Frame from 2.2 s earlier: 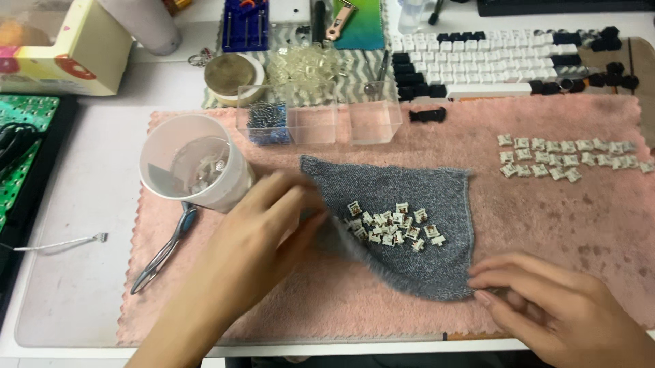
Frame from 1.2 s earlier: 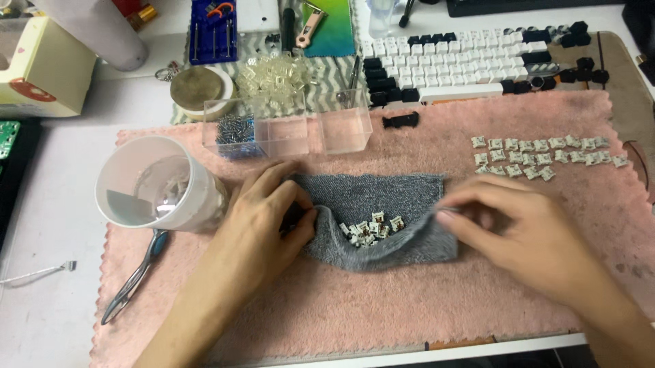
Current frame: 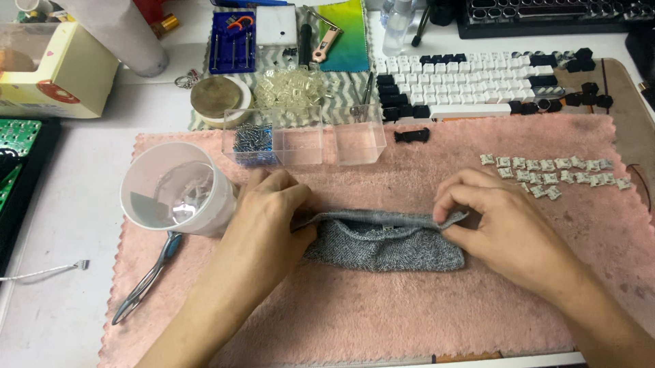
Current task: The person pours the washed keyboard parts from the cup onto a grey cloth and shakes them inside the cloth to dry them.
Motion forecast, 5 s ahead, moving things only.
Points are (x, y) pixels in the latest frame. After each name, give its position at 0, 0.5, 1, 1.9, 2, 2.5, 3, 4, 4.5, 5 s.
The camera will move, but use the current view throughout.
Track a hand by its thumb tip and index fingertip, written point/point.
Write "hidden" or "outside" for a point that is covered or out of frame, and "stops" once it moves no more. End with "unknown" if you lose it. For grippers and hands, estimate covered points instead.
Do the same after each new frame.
grey knitted cloth: (384, 241) (380, 235) (388, 241) (386, 250) (383, 251) (378, 262) (374, 268) (389, 254) (393, 254) (401, 242)
pile of white keyboard switch housings: (377, 232) (371, 237) (365, 241) hidden hidden hidden hidden hidden hidden hidden
left hand: (306, 236)/(313, 223) (314, 223)/(326, 213) (322, 248)/(346, 228) (343, 250)/(368, 239) (345, 257)/(358, 263) (319, 265)/(320, 270) (308, 286)/(307, 276) (298, 272)/(283, 264) (324, 269)/(319, 246) (291, 253)/(294, 248)
right hand: (442, 236)/(438, 236) (430, 236)/(419, 204) (455, 233)/(447, 254) (431, 261)/(400, 233) (431, 264)/(399, 258) (438, 281)/(407, 276) (450, 294)/(435, 265) (474, 267)/(464, 244) (457, 274)/(449, 245) (508, 257)/(496, 235)

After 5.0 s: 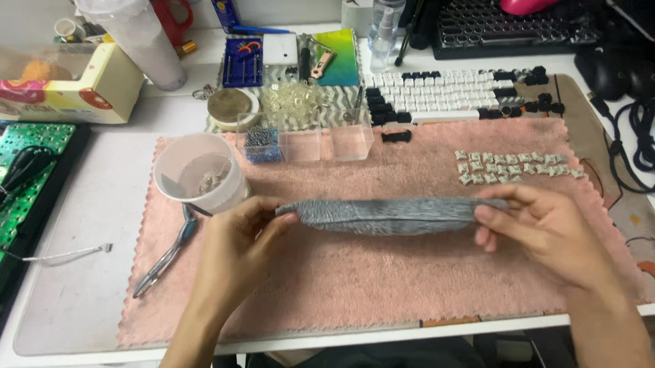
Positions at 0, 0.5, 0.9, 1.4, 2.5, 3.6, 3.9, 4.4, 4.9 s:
grey knitted cloth: (387, 216) (380, 225) (371, 233) (391, 193) (387, 214) (379, 235) (379, 199) (377, 229) (382, 227)
left hand: (294, 224)/(296, 221) (292, 225)/(292, 236) (288, 224)/(289, 221) (293, 222)/(294, 217) (290, 213)/(291, 209) (292, 219)/(296, 221) (286, 216)/(287, 219) (298, 226)/(289, 236) (314, 224)/(306, 235)
right hand: (476, 228)/(466, 211) (501, 237)/(487, 224) (473, 232)/(468, 221) (507, 217)/(495, 204) (493, 219)/(478, 213) (478, 232)/(467, 221) (488, 220)/(480, 212) (464, 236)/(458, 231) (459, 228)/(446, 210)

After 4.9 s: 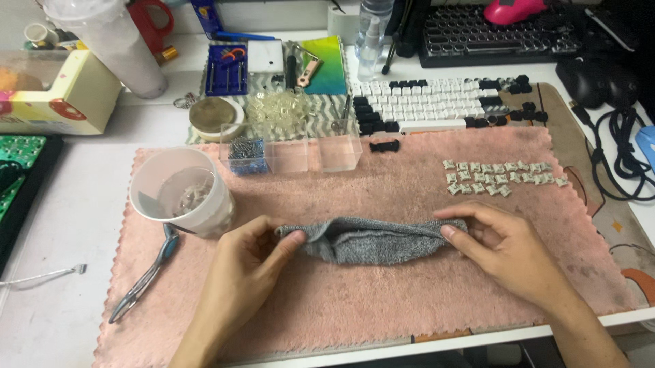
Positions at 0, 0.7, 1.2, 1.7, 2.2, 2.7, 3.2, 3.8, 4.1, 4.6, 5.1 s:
pile of white keyboard switch housings: hidden hidden hidden hidden hidden hidden hidden hidden hidden (331, 241) (345, 238)
left hand: (302, 240)/(293, 253) (307, 252)/(304, 227) (304, 240)/(289, 224) (312, 238)/(316, 217) (307, 220)/(318, 212) (308, 256)/(307, 236) (293, 250)/(292, 244) (288, 240)/(292, 235) (306, 252)/(311, 243) (293, 259)/(297, 257) (328, 268)/(328, 247)

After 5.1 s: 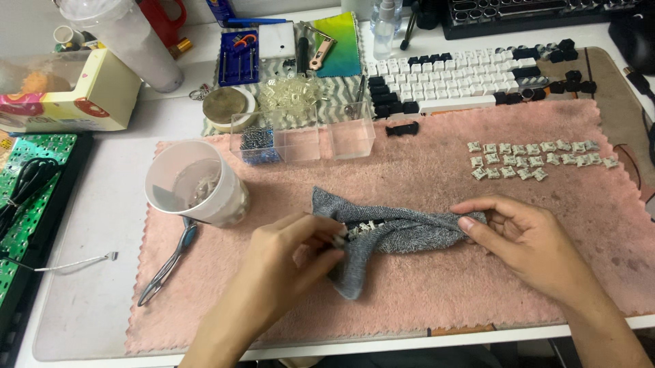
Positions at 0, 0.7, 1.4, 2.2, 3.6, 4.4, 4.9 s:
left hand: (341, 260)/(340, 238) (327, 249)/(308, 253) (333, 226)/(332, 220) (302, 234)/(316, 238) (311, 245)/(324, 232) (322, 248)/(312, 242) (308, 231)/(310, 223)
right hand: (465, 232)/(453, 219) (466, 231)/(453, 218) (465, 232)/(452, 219) (466, 233)/(449, 221) (475, 247)/(466, 235) (472, 252)/(465, 225) (514, 244)/(505, 227)

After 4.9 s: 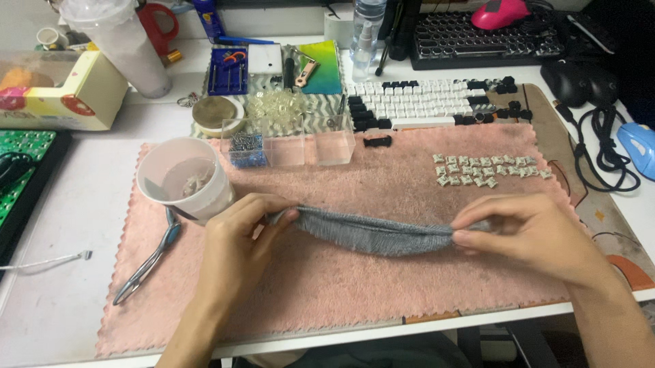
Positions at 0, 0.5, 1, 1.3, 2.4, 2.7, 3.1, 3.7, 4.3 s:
grey knitted cloth: (370, 233) (373, 195) (371, 210) (368, 231) (363, 216) (373, 196) (360, 209) (375, 203) (351, 202)
left hand: (295, 221)/(297, 214) (289, 222)/(300, 204) (282, 218)/(279, 217) (281, 225)/(256, 241) (286, 222)/(292, 222) (284, 222)/(288, 225) (284, 218)/(289, 225) (289, 219)/(292, 227) (293, 217)/(295, 221)
right hand: (473, 234)/(465, 221) (466, 195)/(458, 181) (468, 213)/(452, 199) (460, 235)/(441, 225) (456, 210)/(450, 203) (465, 197)/(456, 189) (458, 195)/(446, 187) (436, 195)/(433, 187) (438, 180)/(436, 175)

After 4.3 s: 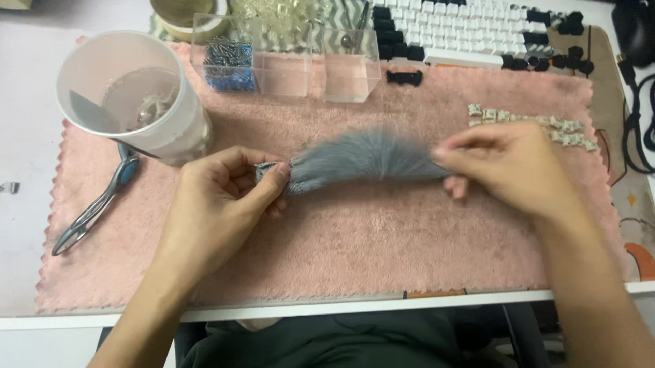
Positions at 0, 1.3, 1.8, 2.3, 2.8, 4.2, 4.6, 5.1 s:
grey knitted cloth: (360, 158) (359, 158) (369, 164) (357, 196) (373, 195) (373, 199) (356, 213) (354, 224)
pile of white keyboard switch housings: hidden hidden hidden (352, 176) (350, 199) stops
left hand: (284, 173)/(286, 177) (301, 177)/(305, 181) (295, 179)/(299, 173) (289, 207)/(289, 189) (299, 172)/(303, 147) (335, 282)/(333, 278) (304, 273)/(294, 241) (310, 240)/(326, 211)
right hand: (474, 141)/(473, 134) (441, 148)/(435, 139) (443, 192)/(428, 156) (418, 225)/(406, 187) (431, 155)/(414, 138) (180, 61)/(157, 27) (315, 158)/(291, 152) (411, 270)/(398, 241)

